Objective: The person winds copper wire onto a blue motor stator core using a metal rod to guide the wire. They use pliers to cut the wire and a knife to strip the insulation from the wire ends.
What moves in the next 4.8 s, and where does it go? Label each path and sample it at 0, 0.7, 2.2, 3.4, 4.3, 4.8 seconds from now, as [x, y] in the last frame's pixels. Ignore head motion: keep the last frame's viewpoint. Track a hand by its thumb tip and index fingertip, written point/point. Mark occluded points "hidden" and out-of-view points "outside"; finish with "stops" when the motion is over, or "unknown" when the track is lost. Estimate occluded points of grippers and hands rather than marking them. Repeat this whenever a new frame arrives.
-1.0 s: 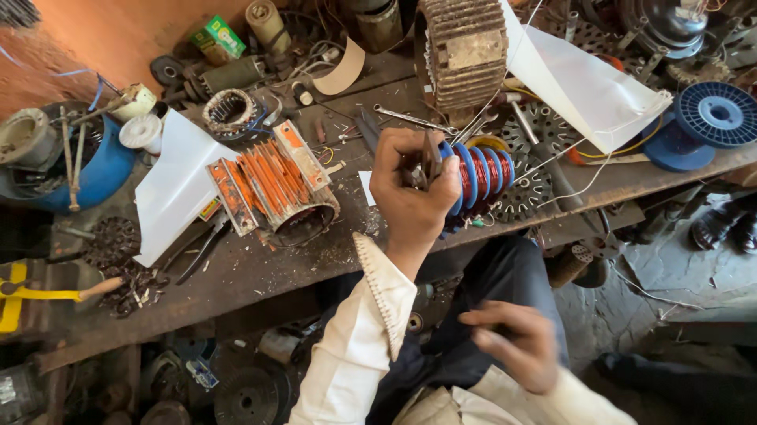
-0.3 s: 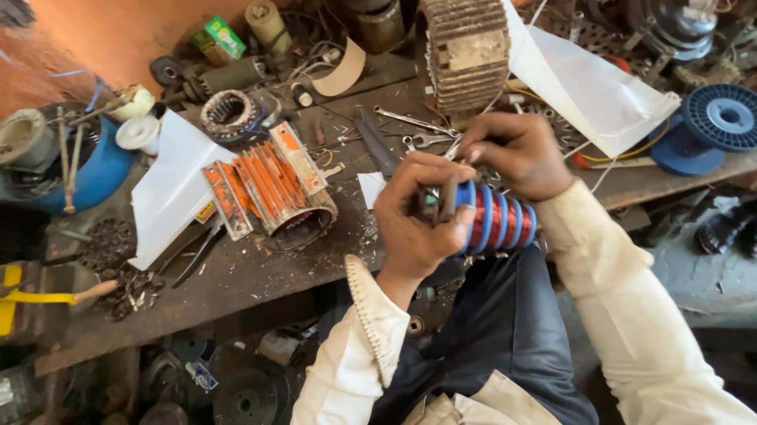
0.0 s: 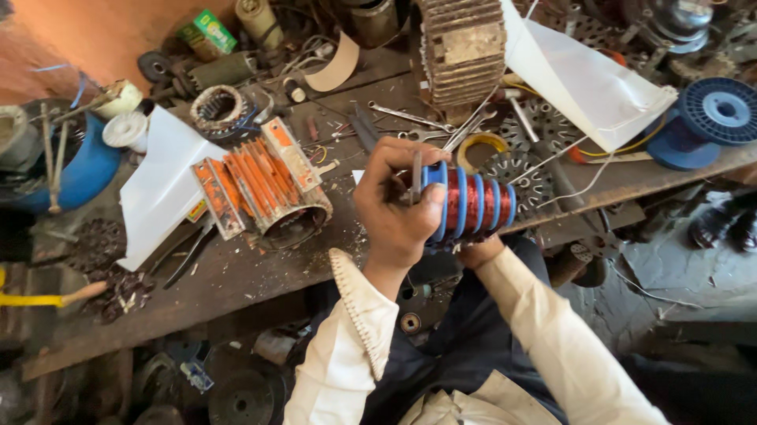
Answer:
blue coil winding former with metal handle: [465, 203] [483, 206] [519, 225] [434, 186] [482, 215] [474, 184]
left hand: [442, 184]/[431, 160] [463, 192]/[442, 170] [499, 215]/[479, 182] [398, 164]/[388, 148] [460, 202]/[448, 176] [452, 168]/[432, 154]
right hand: [438, 207]/[433, 195] [509, 280]/[512, 272] [530, 186]/[533, 186] [443, 295]/[446, 285] [435, 207]/[430, 205] [514, 327]/[507, 319]

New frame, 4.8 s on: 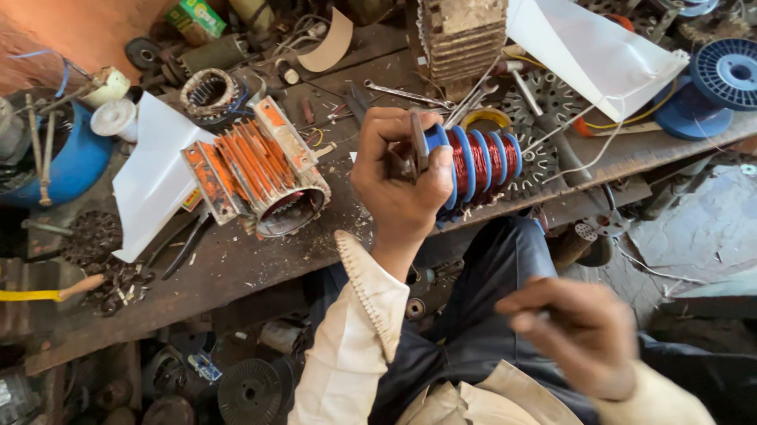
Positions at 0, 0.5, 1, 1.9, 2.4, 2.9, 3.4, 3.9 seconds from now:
blue coil winding former with metal handle: [468, 165] [449, 140] [478, 138] [497, 175] [502, 188] [463, 164] [513, 209] [488, 191]
thin copper wire strand: hidden [431, 243] [443, 212] [477, 123] [479, 127] [482, 131] [484, 134] hidden
left hand: [445, 149]/[425, 135] [418, 103]/[408, 96] [458, 108]/[438, 104] [471, 153]/[455, 131] [481, 157]/[468, 138] [435, 135]/[423, 125] [497, 192]/[474, 166] [462, 168]/[449, 148]
right hand: [515, 313]/[507, 305] [466, 375]/[458, 355] [442, 206]/[443, 174] [497, 115]/[490, 112] [448, 183]/[440, 174] [472, 296]/[470, 287] [489, 120]/[485, 122] [458, 186]/[450, 180]

